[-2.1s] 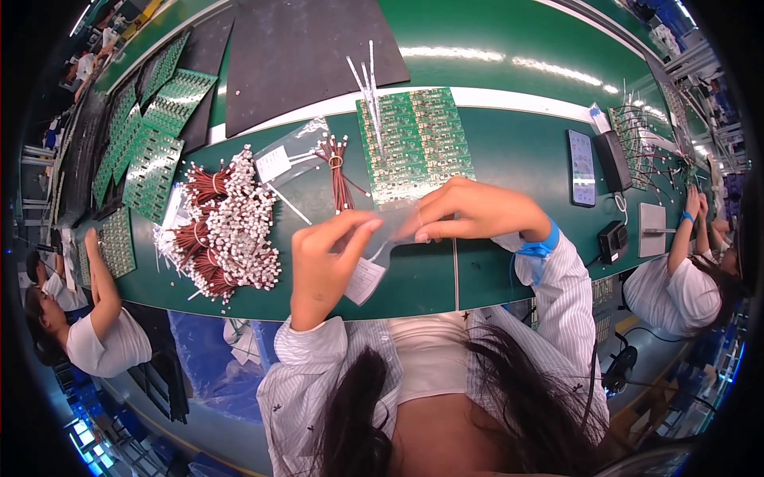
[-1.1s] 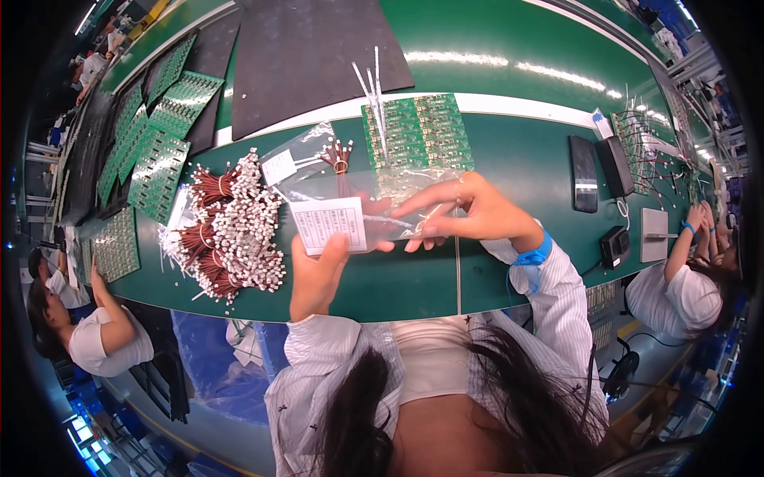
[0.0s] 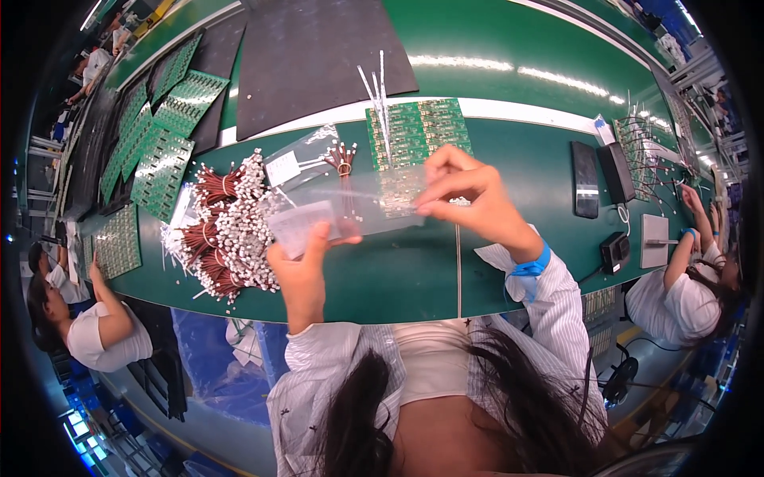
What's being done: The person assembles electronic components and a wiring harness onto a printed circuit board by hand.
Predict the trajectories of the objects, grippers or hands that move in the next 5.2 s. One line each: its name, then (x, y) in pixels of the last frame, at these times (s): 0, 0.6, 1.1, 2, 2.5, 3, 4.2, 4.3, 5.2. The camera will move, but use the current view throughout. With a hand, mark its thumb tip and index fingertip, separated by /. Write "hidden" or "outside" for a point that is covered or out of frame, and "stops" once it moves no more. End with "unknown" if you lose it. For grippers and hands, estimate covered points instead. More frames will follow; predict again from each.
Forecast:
clear plastic bag with white label: (340, 212) (163, 334) hidden hidden hidden hidden hidden hidden hidden
white flat ribbon cable: (388, 197) hidden hidden hidden hidden (402, 211) hidden hidden hidden
white flat ribbon cable: (296, 208) (296, 208) (296, 208) (284, 205) (301, 240) (322, 273) (359, 177) (366, 177) (427, 183)
left hand: (318, 225)/(323, 215) (180, 353)/(176, 342) (226, 331)/(220, 339) (329, 245)/(315, 224) (366, 307)/(330, 269) (360, 332)/(344, 305) (323, 214)/(342, 200) (335, 213)/(355, 200) (402, 237)/(398, 229)
right hand: (423, 211)/(416, 205) (416, 180)/(412, 178) (411, 187)/(406, 183) (403, 190)/(404, 187) (399, 195)/(402, 189) (401, 196)/(405, 188) (407, 220)/(399, 211) (402, 231)/(390, 220) (418, 216)/(415, 216)

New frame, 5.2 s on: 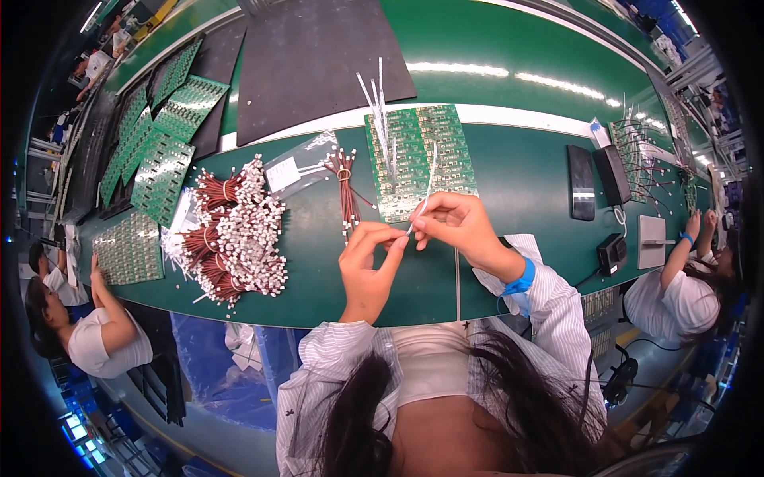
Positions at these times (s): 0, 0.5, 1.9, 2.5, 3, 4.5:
clear plastic bag with white label: (301, 165) (301, 165) (301, 165) (300, 161) (298, 143) (378, 188)
white flat ribbon cable: (430, 187) (418, 161) (409, 208) (413, 227) hidden hidden
left hand: (404, 240)/(400, 232) (389, 228)/(390, 218) (402, 212)/(399, 202) (316, 186)/(318, 159) (288, 160)/(286, 155) (350, 210)/(345, 208)
right hand: (421, 219)/(417, 219) (407, 200)/(409, 199) (405, 214)/(399, 203) (403, 210)/(400, 202) (399, 212)/(397, 198) (431, 188)/(426, 172)

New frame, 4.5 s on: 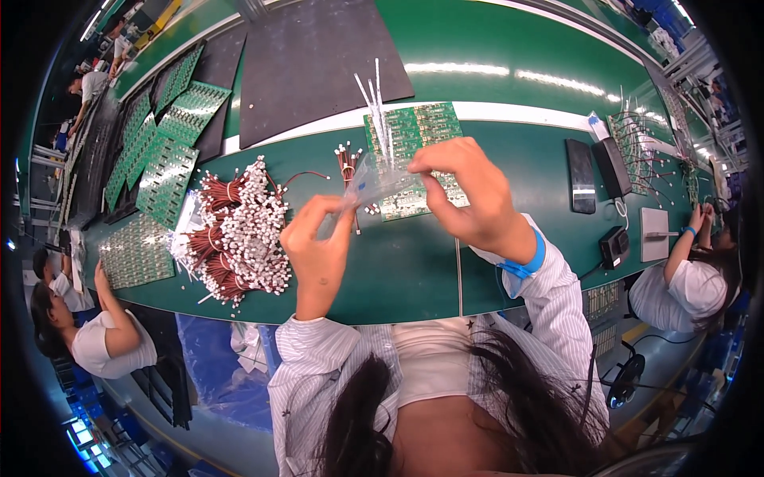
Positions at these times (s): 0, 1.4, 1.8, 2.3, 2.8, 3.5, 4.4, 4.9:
clear plastic bag with white label: (376, 182) (362, 195) (362, 189) (373, 197) (396, 241) (399, 260) (390, 274) (398, 305)
white flat ribbon cable: hidden hidden hidden hidden (408, 246) (409, 230) (427, 181) (406, 179)
left hand: (350, 206)/(346, 204) (372, 214)/(380, 197) (367, 209)/(378, 190) (386, 221)/(392, 188) (410, 261)/(410, 218) (407, 249)/(410, 251) (389, 266)/(391, 259) (400, 307)/(408, 298)
right hand: (428, 182)/(422, 165) (418, 218)/(399, 210) (410, 223)/(394, 221) (416, 214)/(406, 212) (433, 241)/(422, 238) (427, 224)/(421, 217) (428, 191)/(428, 190) (409, 215)/(412, 211)

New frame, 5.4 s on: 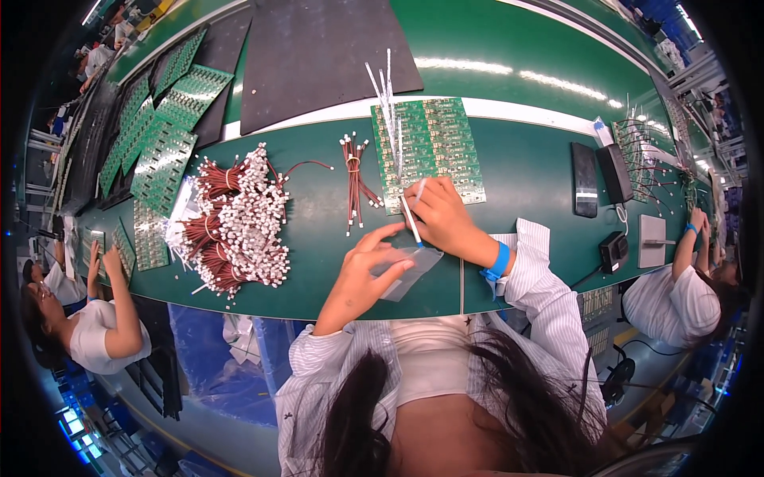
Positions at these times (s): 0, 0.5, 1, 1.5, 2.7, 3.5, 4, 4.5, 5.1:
clear plastic bag with white label: (406, 270) (403, 267) (417, 280) (418, 285) (415, 281) (396, 276) (411, 178) (417, 172) (430, 170)
white flat ribbon cable: (420, 191) (410, 198) (419, 177) (408, 212) (411, 212) (404, 221) (405, 232) stops
left hand: (410, 268)/(408, 258) (408, 261)/(407, 251) (424, 276)/(421, 268) (426, 276)/(423, 271) (419, 264)/(424, 263) (400, 256)/(405, 254) (426, 150)/(423, 153) (434, 157)/(430, 159) (446, 154)/(449, 152)
right hand: (411, 216)/(410, 205) (410, 214)/(410, 205) (412, 213)/(411, 205) (409, 214)/(411, 208) (405, 218)/(404, 208) (408, 222)/(406, 215) (493, 136)/(490, 109) (465, 142)/(464, 124) (475, 117)/(472, 109)

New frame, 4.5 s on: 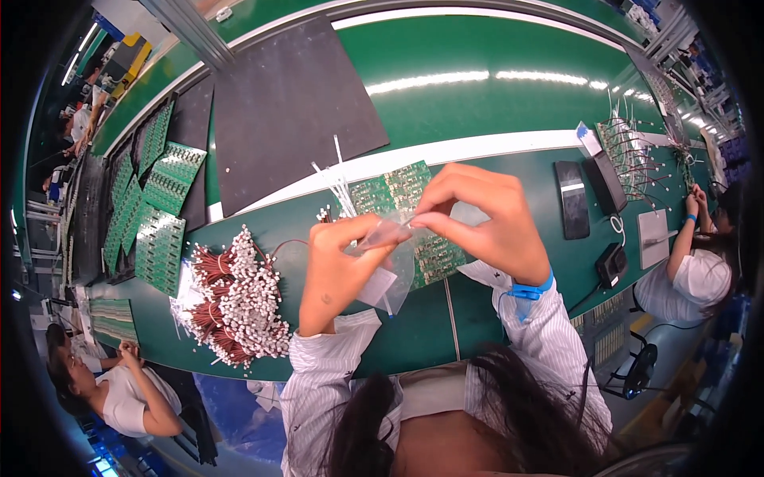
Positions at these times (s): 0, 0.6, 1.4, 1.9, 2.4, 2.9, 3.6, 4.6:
clear plastic bag with white label: (384, 262) (393, 266) (394, 273) (386, 267) (335, 252) (307, 248) stops
white flat ribbon cable: hidden (409, 222) (412, 225) (419, 213) (461, 138) (426, 147) hidden (395, 145)
left hand: (402, 239)/(399, 239) (409, 242)/(413, 236) (407, 240)/(413, 236) (389, 233)/(399, 226) (324, 228)/(336, 204) (293, 210)/(297, 197) (300, 208)/(306, 196) (303, 212)/(308, 198)
right hand: (427, 225)/(423, 208) (431, 202)/(426, 195) (435, 204)/(427, 198) (472, 190)/(465, 175) (499, 140)/(503, 132) (412, 177)/(412, 172) (407, 176)/(408, 174) (404, 177)/(406, 174)

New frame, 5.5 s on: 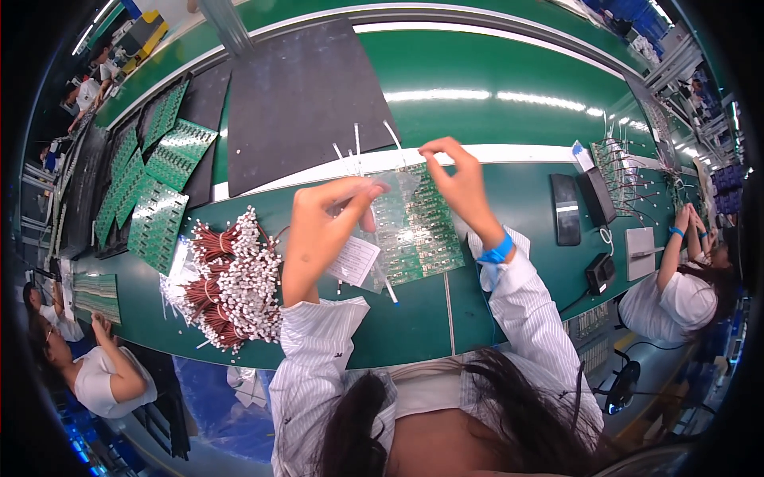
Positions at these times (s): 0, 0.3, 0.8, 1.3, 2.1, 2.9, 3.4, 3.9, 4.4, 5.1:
clear plastic bag with white label: (368, 236) (382, 244) (335, 232) (311, 230) hidden (302, 248) (192, 402) hidden hidden hidden
white flat ribbon cable: hidden (412, 198) (435, 141) (454, 159) (439, 178) (421, 201) (421, 196) (426, 203) (430, 198) (453, 189)
left hand: (373, 192)/(380, 186) (402, 206)/(406, 204) (346, 189)/(347, 185) (312, 185)/(315, 178) unknown
right hand: (427, 158)/(427, 153) (441, 191)/(439, 178) (451, 155)/(453, 149) (419, 185)/(418, 181) (420, 186)/(419, 183) (416, 187)/(414, 182) (426, 188)/(417, 178) (427, 192)/(417, 178) (433, 190)/(422, 175) (447, 188)/(438, 175)

